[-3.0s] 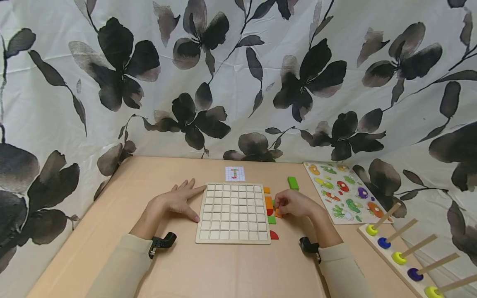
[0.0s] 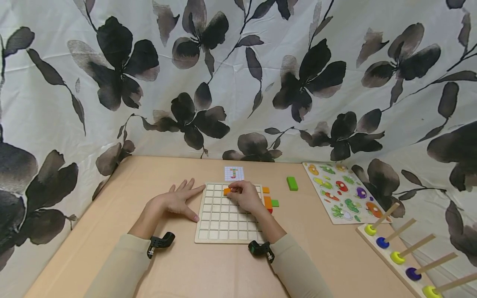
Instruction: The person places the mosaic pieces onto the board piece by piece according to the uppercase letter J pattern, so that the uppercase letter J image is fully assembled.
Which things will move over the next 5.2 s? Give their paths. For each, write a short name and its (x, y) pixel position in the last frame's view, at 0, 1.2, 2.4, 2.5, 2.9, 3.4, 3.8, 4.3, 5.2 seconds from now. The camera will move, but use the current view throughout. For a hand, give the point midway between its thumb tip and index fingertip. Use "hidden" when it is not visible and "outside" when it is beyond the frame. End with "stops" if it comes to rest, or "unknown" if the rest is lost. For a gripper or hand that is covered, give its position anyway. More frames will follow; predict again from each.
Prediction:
right hand: (226, 193) (224, 195) (234, 182) (236, 182) (251, 180) (261, 183) (264, 191) (269, 200) (273, 204)

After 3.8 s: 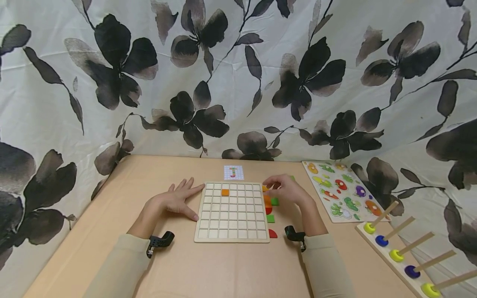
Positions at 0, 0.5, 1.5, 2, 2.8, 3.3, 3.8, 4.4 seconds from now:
green square tile: (274, 201) (274, 201) (274, 201) (275, 201) (263, 189) (250, 184) (242, 179) (234, 181)
right hand: (263, 190) (269, 199) (273, 203) (274, 201) (263, 189) (250, 184) (242, 179) (234, 183)

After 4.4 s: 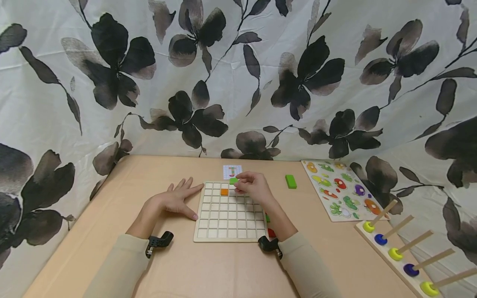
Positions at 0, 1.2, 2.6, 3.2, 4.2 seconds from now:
green square tile: (233, 180) (233, 192) stops
right hand: (233, 182) (233, 192) (232, 193) (231, 187) (253, 178)

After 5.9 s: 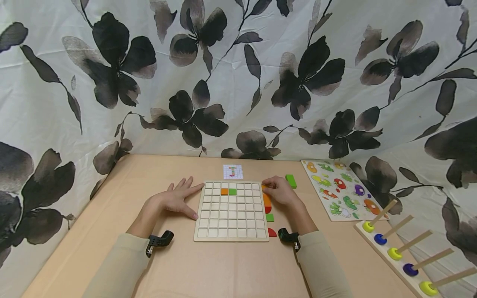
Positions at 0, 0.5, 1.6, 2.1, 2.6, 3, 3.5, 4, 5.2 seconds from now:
orange square tile: (265, 188) (264, 188) (265, 188) (266, 187) (265, 184) (263, 181) (259, 179) (252, 181) (244, 189)
right hand: (262, 187) (262, 188) (263, 187) (265, 185) (264, 182) (262, 181) (258, 181) (251, 182) (244, 188)

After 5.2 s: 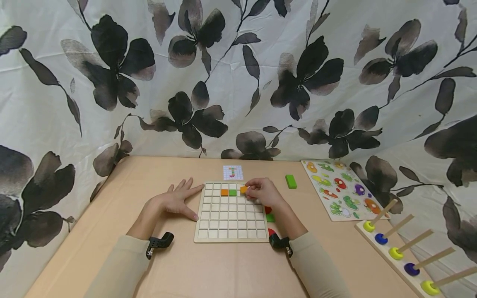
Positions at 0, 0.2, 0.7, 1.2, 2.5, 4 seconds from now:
right hand: (244, 189) (243, 191) (240, 193) (240, 194) (244, 188) (260, 192)

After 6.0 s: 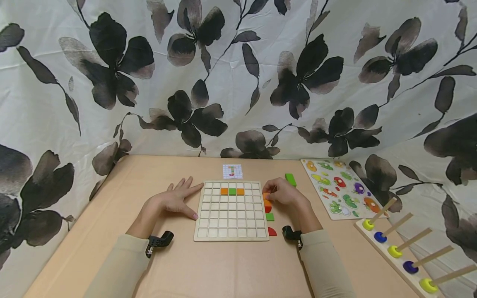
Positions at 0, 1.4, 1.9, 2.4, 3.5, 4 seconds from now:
orange square tile: (266, 196) (266, 190) (263, 189) (259, 188) (242, 190) (237, 190)
right hand: (263, 197) (265, 189) (264, 189) (259, 188) (243, 191) (236, 192)

